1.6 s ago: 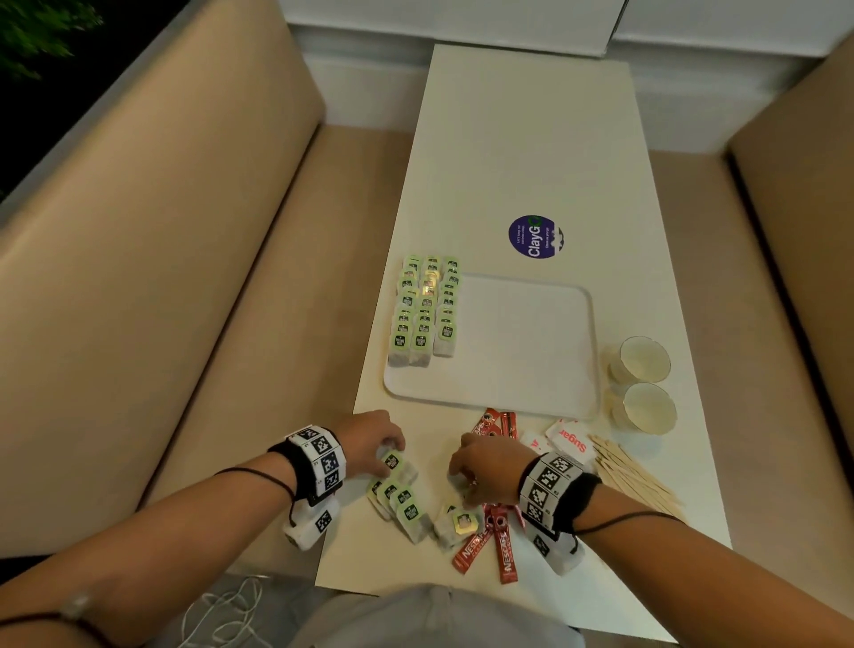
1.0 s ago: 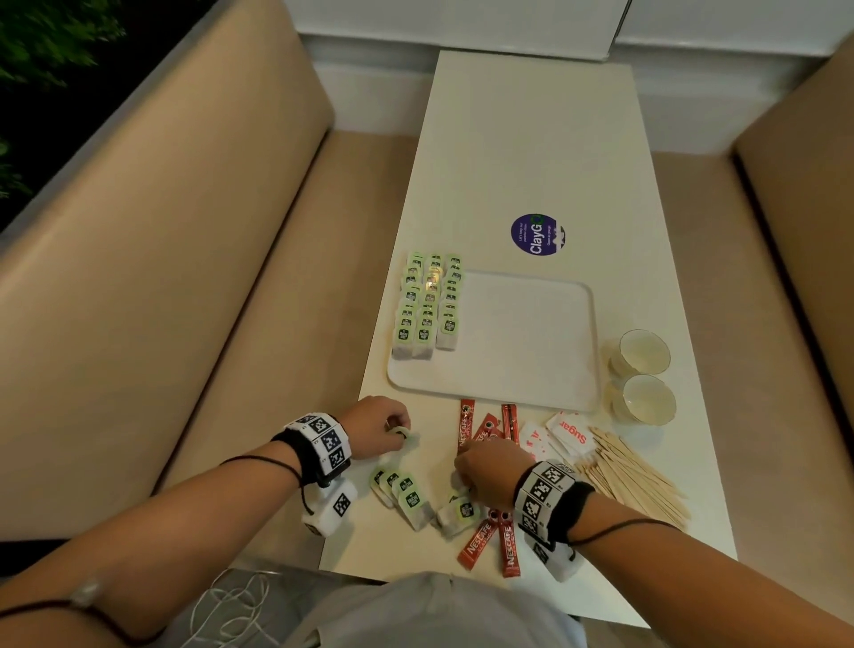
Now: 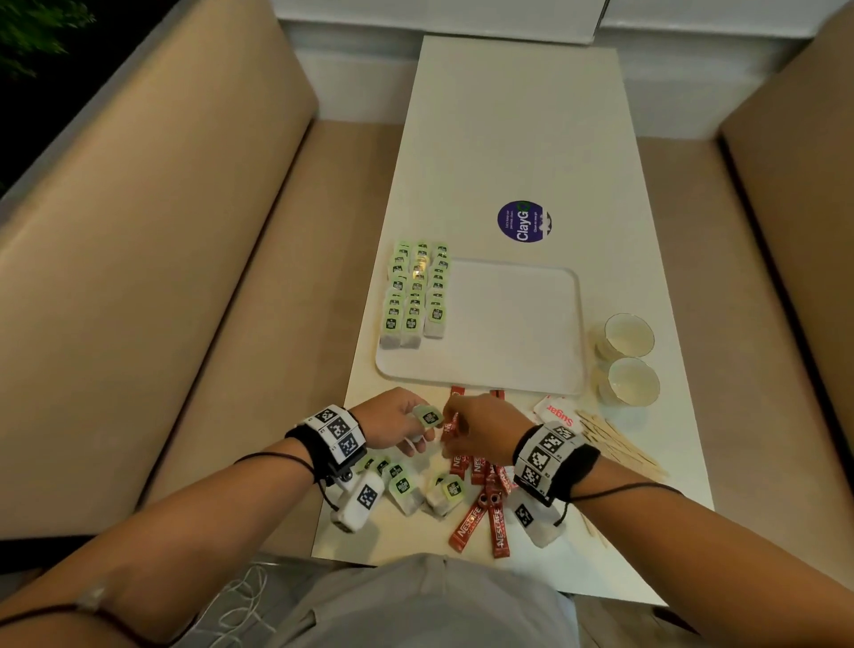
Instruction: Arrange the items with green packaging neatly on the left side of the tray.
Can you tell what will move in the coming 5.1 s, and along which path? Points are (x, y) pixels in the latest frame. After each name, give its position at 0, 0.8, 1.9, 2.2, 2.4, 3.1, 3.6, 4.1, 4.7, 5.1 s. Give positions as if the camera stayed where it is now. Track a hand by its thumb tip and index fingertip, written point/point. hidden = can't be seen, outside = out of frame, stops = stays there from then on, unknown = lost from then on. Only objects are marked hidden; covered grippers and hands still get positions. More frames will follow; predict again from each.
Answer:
green-lidded creamer cup: (416, 425) hidden (404, 372) (397, 359) (395, 353) (394, 344) (376, 332) (373, 322) (366, 313) (364, 310)
green-lidded creamer cup: (428, 417) (413, 415) (421, 375) (415, 356) (413, 350) (410, 344) (391, 329) (388, 319) (381, 310) (379, 306)
green-lidded creamer cup: (447, 492) (438, 496) (434, 363) (431, 342) (429, 334) (435, 324) stops
left hand: (414, 433)/(435, 433) (417, 431)/(425, 432) (431, 381)/(428, 387) (427, 360)/(424, 356) (424, 352)/(417, 338) (412, 343)/(409, 336) (394, 329)/(393, 326) (389, 321)/(397, 322) (382, 312)/(388, 311) (379, 310)/(387, 307)
right hand: (442, 451)/(445, 423) (456, 489)/(429, 473) (437, 361)/(437, 351) (440, 338)/(439, 327) (435, 345)/(437, 354) (437, 334)/(443, 345) (441, 328)/(448, 319) (437, 323)/(446, 328) (429, 299)/(432, 288) (430, 288)/(435, 276)

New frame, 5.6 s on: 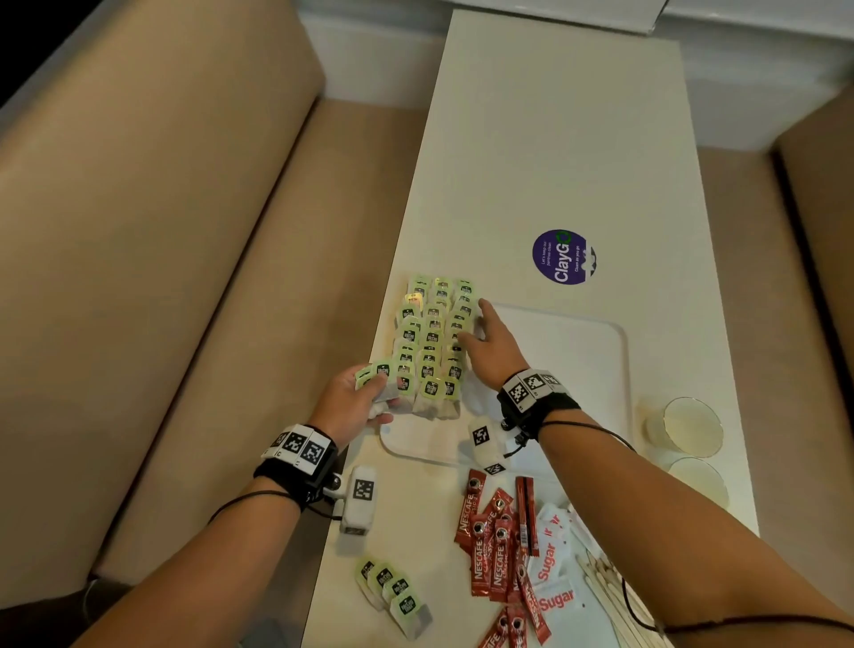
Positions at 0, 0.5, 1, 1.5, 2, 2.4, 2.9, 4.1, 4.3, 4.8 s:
green-lidded creamer cup: (366, 375) (395, 375) hidden hidden hidden (390, 395) (368, 391) (375, 397) (365, 394) (377, 393)
green-lidded creamer cup: (383, 371) (407, 368) (431, 403) (425, 397) (406, 404) (408, 390) (410, 399) (413, 398) (437, 394) (426, 401)
left hand: (385, 374)/(391, 370) (418, 376)/(396, 355) (438, 409)/(438, 415) (439, 396)/(434, 402) (409, 386)/(418, 396) (415, 396)/(416, 393) (382, 399)/(389, 383) (397, 417)/(395, 398) (384, 411)/(384, 401) (392, 415)/(397, 399)
right hand: (461, 333)/(469, 305) (450, 403)/(476, 425) (453, 402)/(476, 427) (461, 402)/(476, 428) (455, 394)/(478, 420) (416, 400)/(423, 421) (422, 391)/(429, 416) (417, 412)/(422, 430) (442, 410)/(445, 431) (425, 419)/(443, 442)

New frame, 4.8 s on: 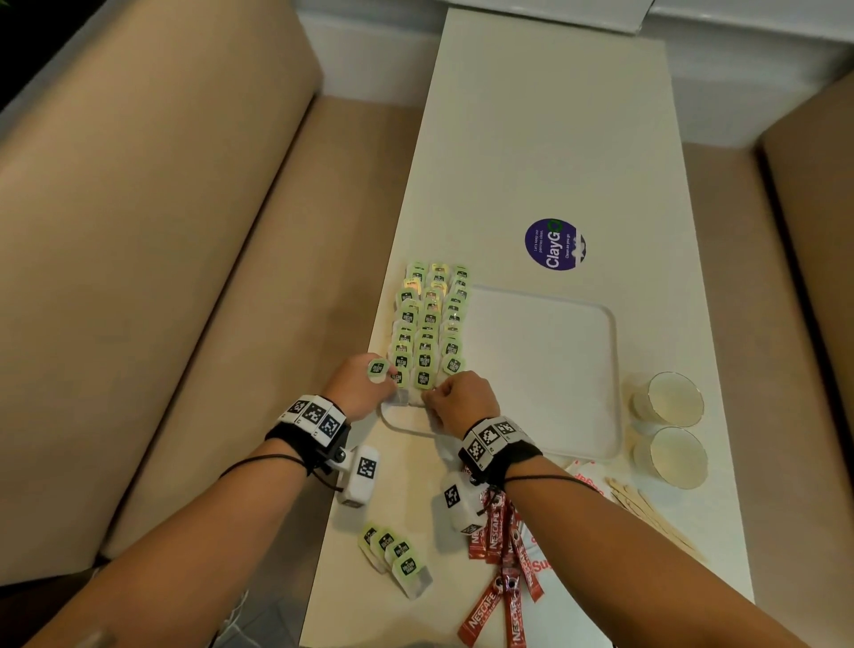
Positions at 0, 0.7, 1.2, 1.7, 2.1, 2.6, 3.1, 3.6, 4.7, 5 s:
green-lidded creamer cup: (378, 370) (415, 359) (453, 365) (448, 380) stops
green-lidded creamer cup: (411, 572) (411, 572) (411, 572) (411, 572) (411, 572) (411, 572) (405, 565) (414, 536) (424, 503) (428, 482)
green-lidded creamer cup: (398, 550) (398, 550) (398, 550) (398, 550) (398, 550) (398, 550) (397, 550) hidden hidden (412, 451)
green-lidded creamer cup: (384, 541) (384, 541) (384, 541) (384, 541) (384, 541) (384, 541) (384, 540) (389, 528) (404, 492) (403, 470)
green-lidded creamer cup: (370, 537) (370, 537) (370, 537) (370, 537) (370, 537) (370, 537) (373, 533) hidden (391, 487) (394, 459)
left hand: (393, 391)/(397, 376) (405, 371)/(404, 369) (397, 378)/(388, 367) (385, 393)/(384, 381) (393, 386)/(380, 375) (389, 474)/(383, 462) (374, 552)/(390, 514) (381, 534)/(388, 511) (412, 509)/(415, 492) (414, 462)/(420, 463)
right hand: (424, 396)/(441, 417) (424, 359)/(429, 373) (459, 374)/(468, 392) (449, 389)/(458, 403) (449, 394)/(466, 392) (417, 485)/(418, 467) (401, 572)/(407, 532) (405, 543)/(418, 527) (415, 505)/(424, 508) (420, 479)/(428, 482)

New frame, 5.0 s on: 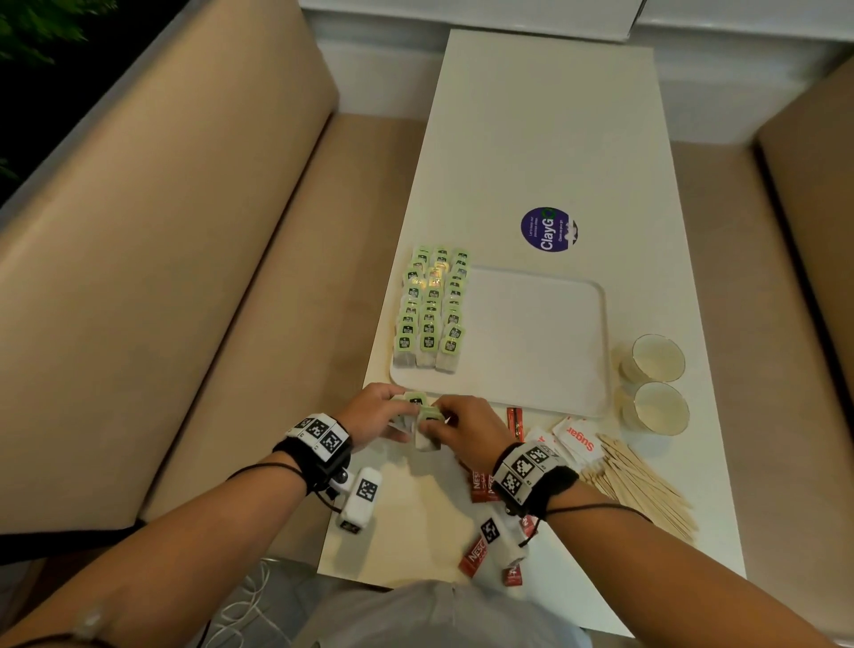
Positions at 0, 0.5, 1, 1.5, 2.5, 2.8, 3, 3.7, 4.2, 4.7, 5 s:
green-lidded creamer cup: (430, 421) (434, 373) (424, 359) (404, 354) (403, 343) (403, 343) (403, 343) hidden hidden hidden hidden
green-lidded creamer cup: (416, 399) (419, 379) (393, 355) (376, 353) (436, 335) (430, 359) stops
green-lidded creamer cup: (408, 414) (406, 379) (375, 369) (358, 365) (386, 353) (383, 356) (391, 351) (425, 341) (448, 359) stops
green-lidded creamer cup: (400, 405) (397, 383) (368, 368) (351, 366) (378, 354) (376, 355) (379, 352) (397, 343) (404, 343) (414, 357) (427, 366)
left hand: (418, 410)/(423, 410) (430, 394)/(433, 383) (403, 376)/(401, 368) (379, 369)/(378, 368) (407, 357)/(408, 358) (397, 366)/(399, 372) (398, 362)/(399, 368) (417, 352)/(419, 351) (398, 343)/(416, 347) (424, 366)/(420, 360) (423, 375)/(422, 361)
right hand: (423, 422)/(430, 426) (424, 379)/(430, 379) (426, 371)/(432, 387) (408, 369)/(417, 386) (429, 346)/(438, 366) (430, 371)/(440, 387) (427, 369)/(436, 370) (424, 353)/(434, 363) (452, 371)/(457, 383) (451, 369)/(459, 374) (451, 368)/(457, 372)

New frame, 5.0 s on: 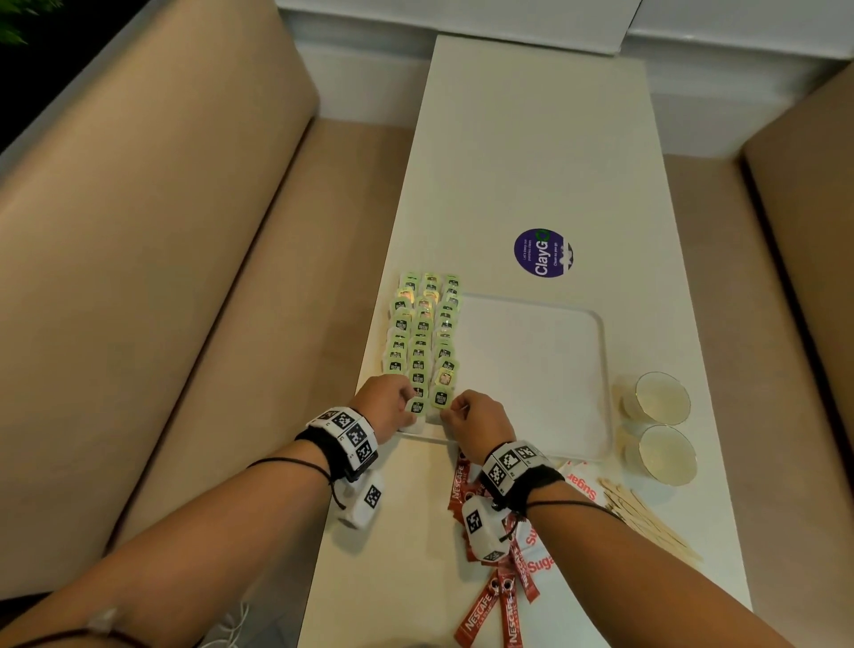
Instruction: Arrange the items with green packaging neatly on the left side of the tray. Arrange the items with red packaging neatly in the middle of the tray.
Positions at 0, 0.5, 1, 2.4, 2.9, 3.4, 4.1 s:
left hand: (413, 418)/(411, 403) (386, 406)/(376, 391) (385, 383)/(378, 371) (400, 320)/(390, 297) (400, 322)/(381, 293) (411, 386)/(417, 372) (488, 502)/(455, 465)
right hand: (443, 410)/(449, 414) (444, 405)/(444, 381) (452, 381)/(466, 362) (444, 313)/(444, 309) (453, 312)/(466, 304) (489, 373)/(486, 366) (497, 487)/(536, 508)

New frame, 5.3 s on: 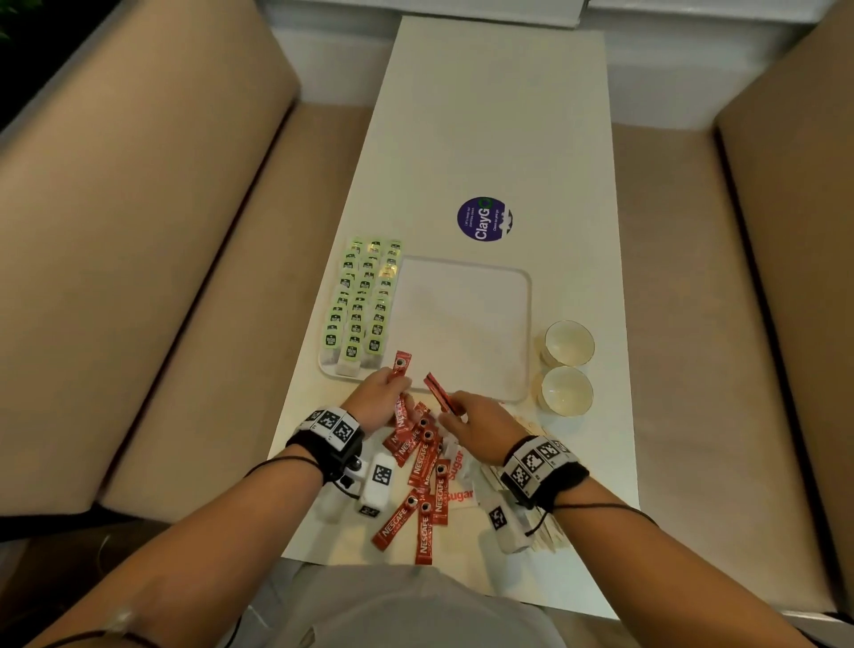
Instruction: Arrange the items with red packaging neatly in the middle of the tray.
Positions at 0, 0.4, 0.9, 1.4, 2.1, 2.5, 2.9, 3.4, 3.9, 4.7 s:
red Nescafe stick: (440, 394) (426, 379) (424, 352) (434, 332) (420, 332) (427, 289) (432, 261) (422, 262) stops
red Nescafe stick: (399, 371) (396, 352) (373, 326) (388, 327) (371, 305) (365, 282) stops
red Nescafe stick: (402, 408) (391, 368) (368, 344) (383, 345) (368, 323) (362, 299) (363, 288) (364, 310) (366, 314) (390, 302)
left hand: (409, 380)/(409, 387) (422, 363)/(425, 367) (399, 342)/(401, 346) (417, 353)/(414, 351) (398, 322)/(399, 325) (387, 295)/(390, 300) (381, 287)/(387, 287) (376, 284)/(387, 286) (375, 289)/(386, 291) (381, 285)/(391, 282)
right hand: (438, 412)/(442, 416) (433, 389)/(431, 405) (433, 356)/(431, 343) (425, 337)/(421, 344) (444, 338)/(439, 338) (460, 296)/(452, 295) (459, 266)/(450, 272) (448, 263)/(443, 274) (445, 266)/(446, 276) (401, 293)/(401, 316)

